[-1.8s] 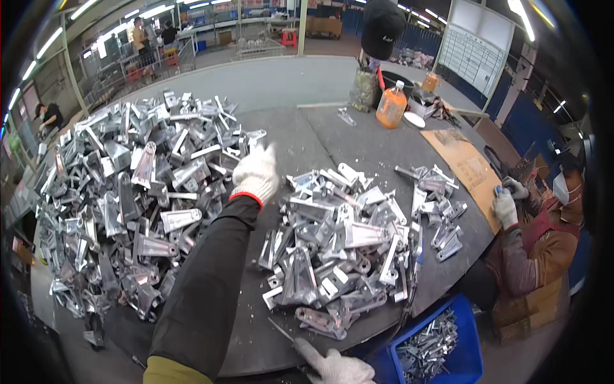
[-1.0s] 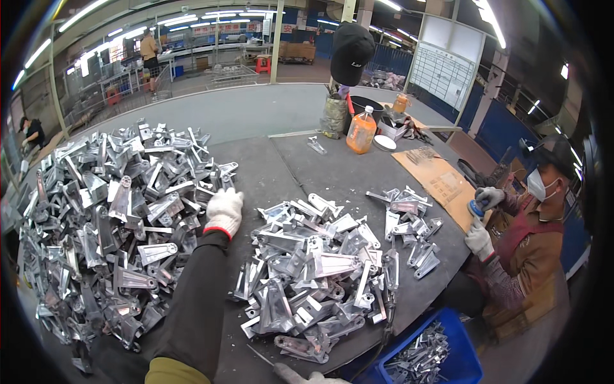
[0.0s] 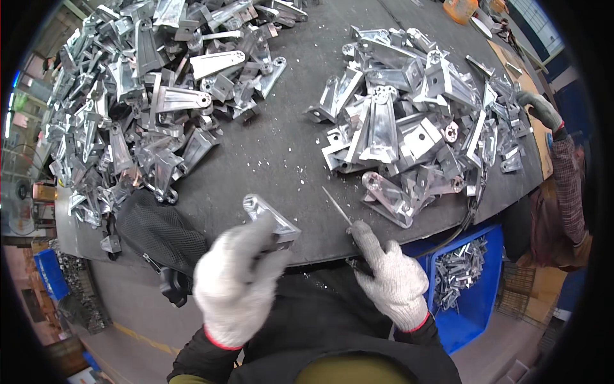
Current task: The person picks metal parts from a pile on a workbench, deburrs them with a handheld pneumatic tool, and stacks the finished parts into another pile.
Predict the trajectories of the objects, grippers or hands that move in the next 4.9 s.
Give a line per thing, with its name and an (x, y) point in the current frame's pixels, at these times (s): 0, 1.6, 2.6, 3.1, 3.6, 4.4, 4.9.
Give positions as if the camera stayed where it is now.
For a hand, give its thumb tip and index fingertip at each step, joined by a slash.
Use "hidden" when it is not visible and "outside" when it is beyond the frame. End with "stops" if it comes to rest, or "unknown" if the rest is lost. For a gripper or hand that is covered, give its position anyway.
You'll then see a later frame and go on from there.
pneumatic deburring tool: (361, 240) (358, 288) (352, 292) (359, 290) (372, 271) (349, 275) (343, 277)
silver metal bracket: (272, 219) hidden hidden (308, 250) (285, 227) (262, 244) (216, 244)
left hand: (285, 258)/(266, 217) (304, 255)/(320, 232) (307, 263)/(322, 240) (301, 263)/(319, 231) (300, 264)/(287, 239) (208, 248)/(245, 235) (199, 235)/(197, 237)
right hand: (357, 274)/(357, 227) (358, 317)/(345, 266) (342, 313)/(356, 265) (357, 312)/(356, 270) (362, 299)/(382, 247) (348, 300)/(351, 254) (345, 302)/(347, 259)

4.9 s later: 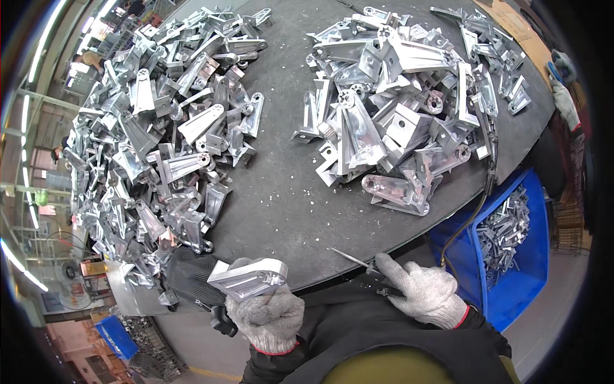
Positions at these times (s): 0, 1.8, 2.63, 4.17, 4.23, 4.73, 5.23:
pneumatic deburring tool: (382, 276) (373, 276) (372, 277) (392, 246) (405, 250) (413, 269) (432, 256)
silver metal bracket: (249, 278) (326, 285) (329, 237) (295, 230) (295, 234) (303, 240) (311, 246)
left hand: (234, 275)/(231, 277) (324, 344)/(339, 330) (329, 297)/(327, 284) (289, 235)/(296, 222) (269, 229)/(282, 208) (354, 250)/(334, 216) (227, 331)/(221, 327)
right hand: (389, 300)/(382, 259) (390, 293)/(373, 254) (391, 292)/(366, 250) (392, 276)/(388, 225) (404, 279)/(400, 229) (414, 293)/(407, 246) (426, 282)/(422, 233)

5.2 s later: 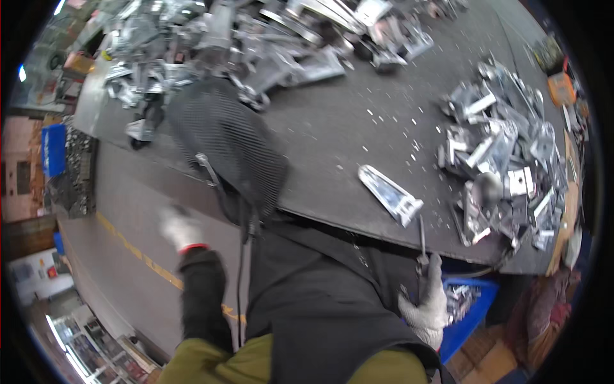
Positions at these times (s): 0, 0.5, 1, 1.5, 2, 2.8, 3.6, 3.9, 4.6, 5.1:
pneumatic deburring tool: (423, 278) (435, 272) (428, 271) (414, 262) (410, 280) (396, 273) (385, 291) (388, 288) (383, 290) (399, 288)
silver metal bracket: (391, 195) (391, 195) (391, 195) (391, 195) (391, 199) (367, 228) (382, 252) (384, 256) (379, 254) (369, 231)
left hand: (176, 206)/(171, 197) (235, 197)/(246, 192) (232, 199)/(245, 192) (156, 171)/(162, 167) (378, 223)/(411, 182) (359, 240)/(399, 213) (373, 249)/(404, 230) (371, 250)/(404, 231) (367, 253)/(402, 233) (358, 238)/(400, 222)
right hand: (401, 295)/(432, 256) (416, 289)/(450, 247) (409, 288)/(443, 248) (395, 288)/(426, 246) (383, 293)/(404, 258) (378, 298)/(383, 260) (369, 311)/(372, 295) (373, 312)/(382, 279) (363, 314)/(383, 269) (374, 311)/(393, 271)

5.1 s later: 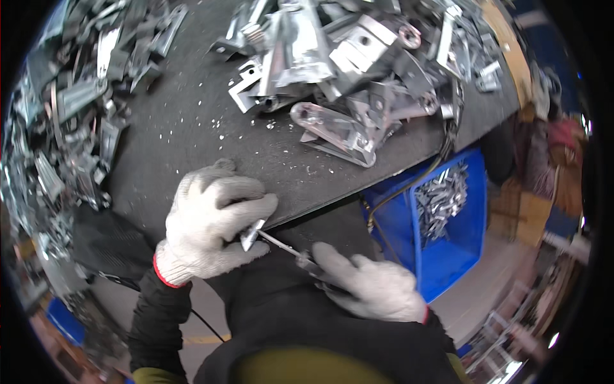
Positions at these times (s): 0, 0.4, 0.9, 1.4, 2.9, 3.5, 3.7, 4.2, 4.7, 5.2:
pneumatic deburring tool: (321, 271) (360, 263) (345, 259) (314, 270) (297, 299) (231, 142) (238, 142) stops
silver metal bracket: (251, 233) (215, 265) (199, 218) (211, 229) outside hidden hidden hidden hidden hidden
left hand: (248, 246)/(267, 207) (222, 295)/(248, 231) (210, 222)/(188, 197) (212, 235)/(198, 230) unknown
right hand: (329, 293)/(314, 248) (352, 289)/(350, 243) (343, 291)/(338, 242) (320, 305)/(295, 236) (323, 293)/(302, 244) (259, 159)/(209, 143) (233, 171)/(177, 155) (128, 261)/(92, 235) (128, 191)/(109, 176) (135, 162)/(119, 146)

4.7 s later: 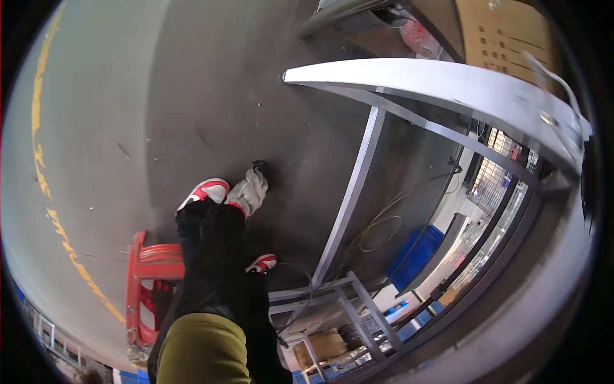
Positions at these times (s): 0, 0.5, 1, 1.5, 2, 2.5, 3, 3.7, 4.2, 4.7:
small black device: (260, 170) (263, 170) (250, 177) (214, 196) outside outside outside outside hidden hidden
left hand: (253, 193)/(257, 185) (254, 182)/(267, 176) (254, 185)/(263, 181) (222, 219)/(200, 180) outside outside outside outside outside outside
right hand: (374, 359)/(411, 328) (384, 324)/(413, 294) (375, 318)/(395, 286) (388, 370)/(420, 337) outside outside outside outside outside outside

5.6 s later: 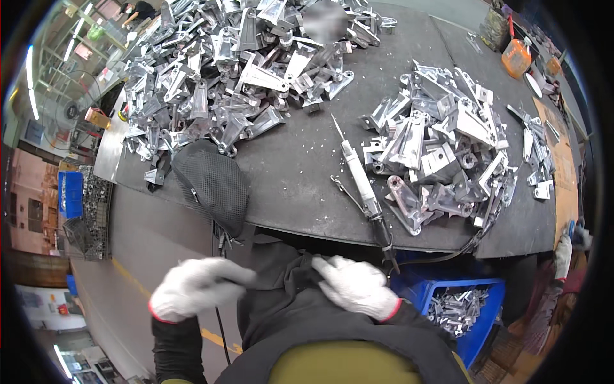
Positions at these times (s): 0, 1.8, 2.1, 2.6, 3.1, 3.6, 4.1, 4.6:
pneumatic deburring tool: (361, 180) (356, 177) (348, 205) (370, 280) (366, 280) (366, 285) (356, 264) (353, 273)
silver metal bracket: hidden (316, 102) (302, 161) (312, 197) (321, 234) (327, 238) (332, 238) (332, 234)
left hand: (235, 288)/(245, 271) (315, 120)/(318, 106) (304, 177)/(302, 166) (303, 243)/(327, 210) (311, 249)/(332, 217) (314, 243)/(336, 221) (318, 248)/(338, 224) (322, 241)/(335, 221)
right hand: (323, 282)/(321, 261) (356, 196)/(356, 171) (360, 227)/(365, 194) (362, 310)/(384, 266) (363, 306)/(367, 271) (358, 307)/(364, 277) (354, 288)/(339, 271) (352, 294)/(343, 256)

